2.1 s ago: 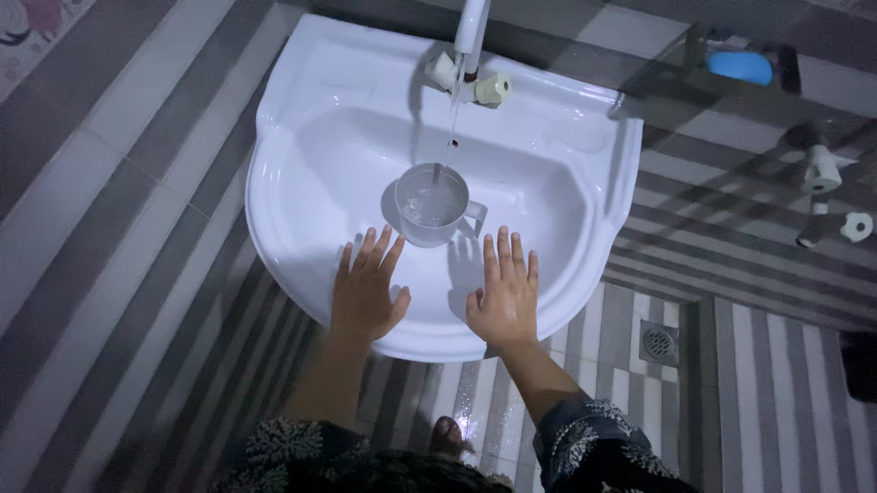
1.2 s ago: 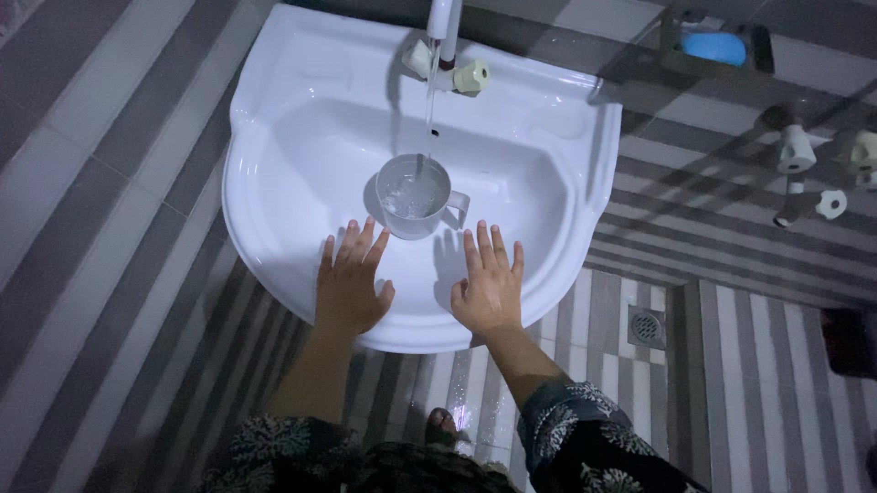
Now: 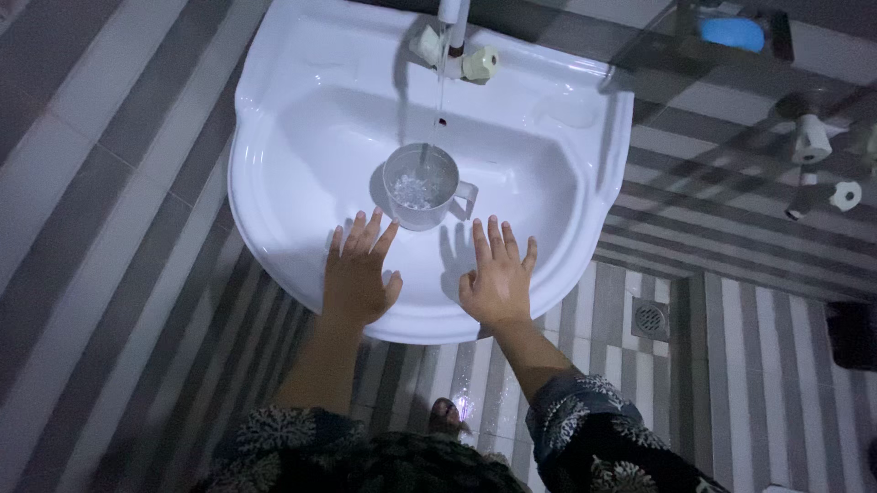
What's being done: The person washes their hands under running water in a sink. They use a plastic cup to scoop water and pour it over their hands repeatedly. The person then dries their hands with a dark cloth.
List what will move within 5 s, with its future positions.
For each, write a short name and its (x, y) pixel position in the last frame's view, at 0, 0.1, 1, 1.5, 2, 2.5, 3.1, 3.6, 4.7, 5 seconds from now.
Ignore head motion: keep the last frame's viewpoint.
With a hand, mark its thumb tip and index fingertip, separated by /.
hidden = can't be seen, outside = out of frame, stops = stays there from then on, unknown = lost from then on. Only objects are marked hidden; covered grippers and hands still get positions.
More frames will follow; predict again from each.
left hand: (397, 272)/(394, 222) (394, 278)/(391, 224) (391, 271)/(397, 220) (410, 245)/(433, 189) (387, 222)/(417, 172) (365, 193)/(370, 135) (389, 165)/(392, 111) (389, 152)/(392, 103) (391, 158)/(394, 113) (393, 160)/(398, 116)
right hand: (473, 278)/(479, 221) (473, 280)/(479, 223) (472, 284)/(483, 223) (459, 272)/(473, 212) (431, 249)/(466, 199) (427, 198)/(432, 147) (443, 139)/(441, 92) (469, 90)/(466, 62) (471, 59)/(488, 90) (464, 90)/(470, 63)

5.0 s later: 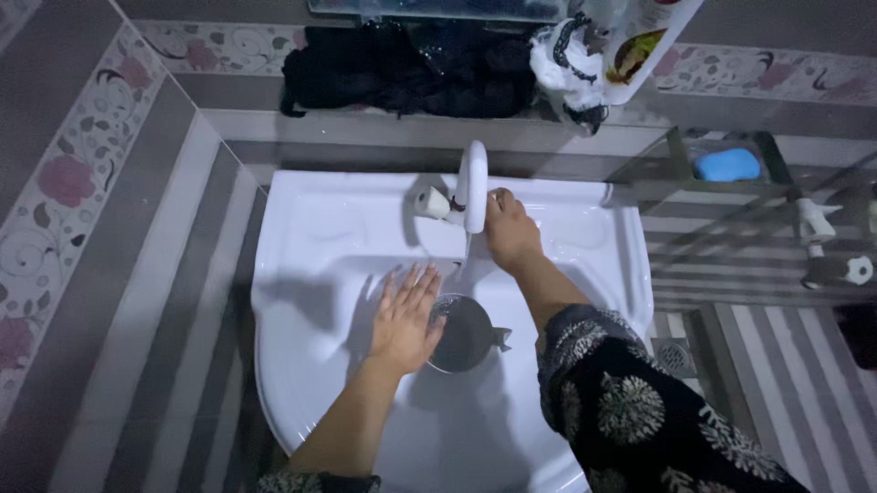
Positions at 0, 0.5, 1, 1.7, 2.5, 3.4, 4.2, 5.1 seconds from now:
translucent plastic mug: (459, 333) (459, 333) (459, 333) (482, 332) (555, 216) (611, 264) (633, 295) (554, 258)
left hand: (442, 321)/(436, 276) (436, 320)/(429, 275) (439, 333)/(434, 284) (458, 314)/(445, 274) (483, 274)/(480, 222) (515, 286)/(518, 238) (518, 295)/(523, 250) (460, 304)/(453, 258)
right hand: (489, 227)/(488, 200) (486, 221)/(489, 199) (504, 265)/(513, 268) (513, 339)/(509, 350) (586, 197)/(598, 216) (646, 234)/(637, 241) (668, 276)/(662, 294) (590, 249)/(587, 258)

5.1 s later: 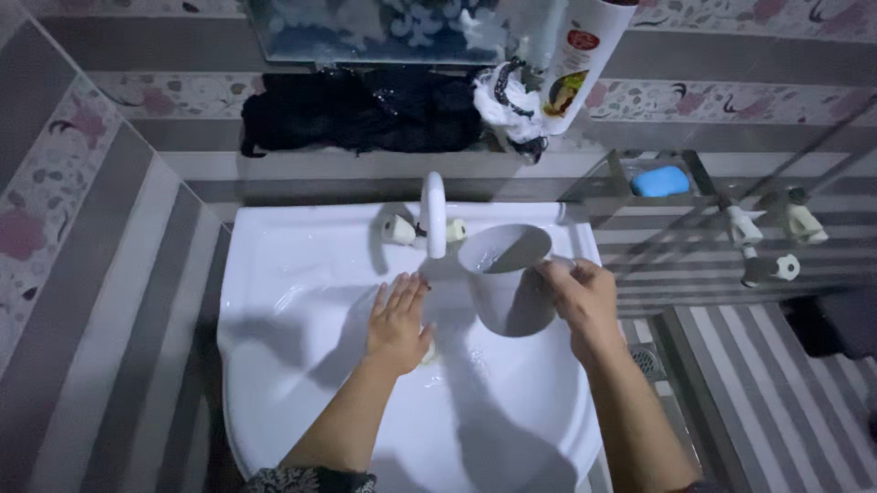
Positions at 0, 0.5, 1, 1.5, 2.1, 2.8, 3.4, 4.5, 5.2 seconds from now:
translucent plastic mug: (508, 277) (451, 272) (423, 284) (359, 293) (320, 364) outside outside (673, 438) (551, 465)
left hand: (430, 328)/(420, 284) (384, 345)/(368, 300) (348, 353)/(327, 308) (289, 390)/(259, 342) (271, 422)/(245, 367) (317, 490)/(301, 430) outside outside/(561, 472) outside/(461, 491)
right hand: (542, 265)/(542, 273) (448, 279)/(475, 284) (432, 273)/(458, 281) (351, 317)/(381, 312) (348, 352)/(374, 351) outside outside outside/(662, 480) outside

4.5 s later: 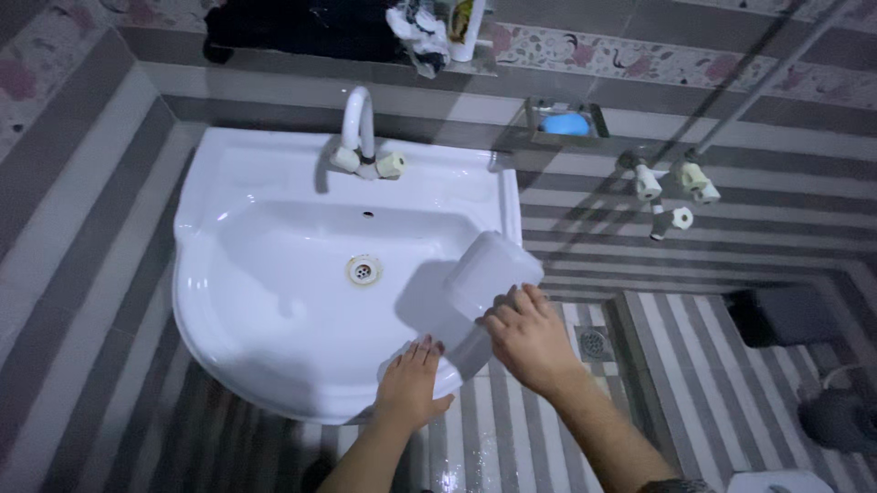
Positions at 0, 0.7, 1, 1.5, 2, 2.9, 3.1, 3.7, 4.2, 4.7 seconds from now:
translucent plastic mug: (489, 277) (408, 303) (379, 299) (337, 310) (343, 299) (449, 161) (461, 155) (458, 153) (440, 136) (440, 136)
left hand: (446, 400)/(436, 343) (384, 403)/(349, 348) (308, 359)/(288, 324) (280, 335)/(273, 292) (293, 326)/(292, 282) (389, 211)/(385, 170) (396, 204)/(392, 163) (393, 211)/(387, 168) (373, 208)/(363, 173) (343, 209)/(324, 163)
right hand: (496, 339)/(488, 318) (415, 345)/(398, 340) (383, 349)/(365, 340) (341, 360)/(328, 352) (343, 338)/(343, 331) (462, 182)/(456, 199) (470, 171)/(463, 184) (462, 173)/(487, 184) (393, 65)/(403, 23) (414, 58)/(421, 43)

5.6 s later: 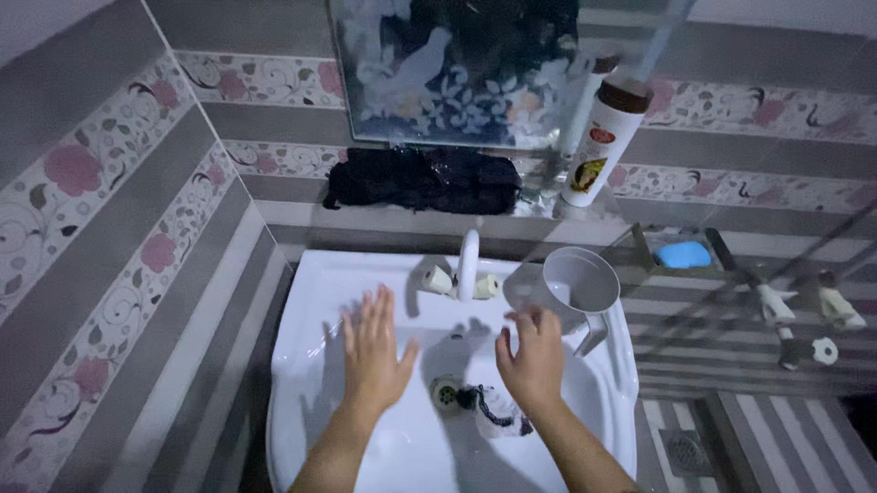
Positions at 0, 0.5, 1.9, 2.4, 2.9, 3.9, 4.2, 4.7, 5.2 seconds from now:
dark cloth: (423, 179) (423, 179) (449, 280) (538, 367) (688, 401) (841, 375) (850, 365) (805, 332) (770, 309)
left hand: (414, 339)/(383, 291) (430, 223)/(400, 167) (420, 317)/(421, 276) (481, 392)/(490, 357) (637, 426)/(651, 384) (832, 378)/(865, 350) (841, 353)/outside (819, 331)/(819, 310) (855, 334)/(832, 287)
right hand: (504, 333)/(511, 316) (489, 207)/(482, 165) (538, 345)/(525, 337) (604, 442)/(599, 436) outside/(809, 487) outside outside outside outside

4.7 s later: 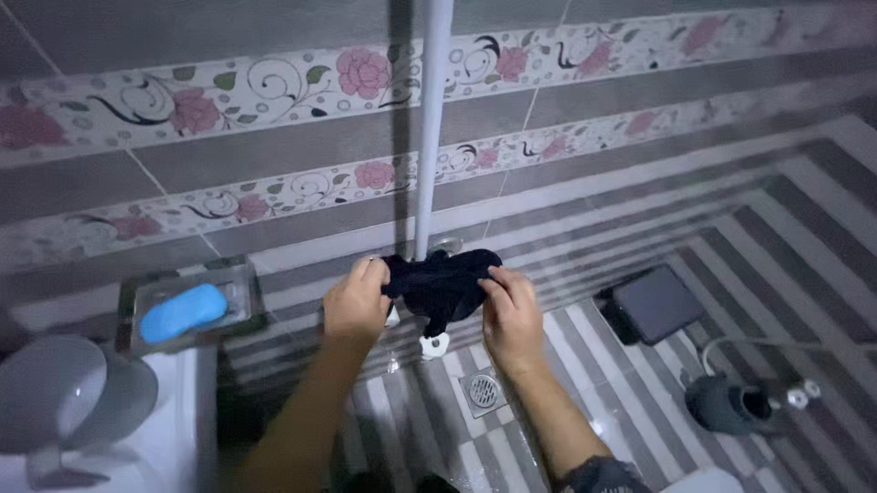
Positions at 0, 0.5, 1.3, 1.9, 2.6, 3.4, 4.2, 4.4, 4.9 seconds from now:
dark cloth: (437, 283) (441, 257) (461, 229) stops
white shampoo bottle with brown cap: outside outside outside outside outside outside (31, 114) (133, 129) (288, 157)
left hand: (388, 299)/(383, 278) (449, 282)/(425, 240) (426, 272)/(406, 234) (277, 324)/(226, 286) (3, 363)/outside (6, 225)/outside (72, 226)/(18, 167) (170, 240)/(134, 173) (300, 238)/(271, 181)
right hand: (494, 296)/(487, 278) (500, 255)/(498, 215) (480, 255)/(484, 210) (298, 330)/(285, 279) (44, 357)/(13, 288) outside/(11, 134) (65, 183)/(94, 160) (171, 187)/(190, 164) (319, 187)/(322, 162)

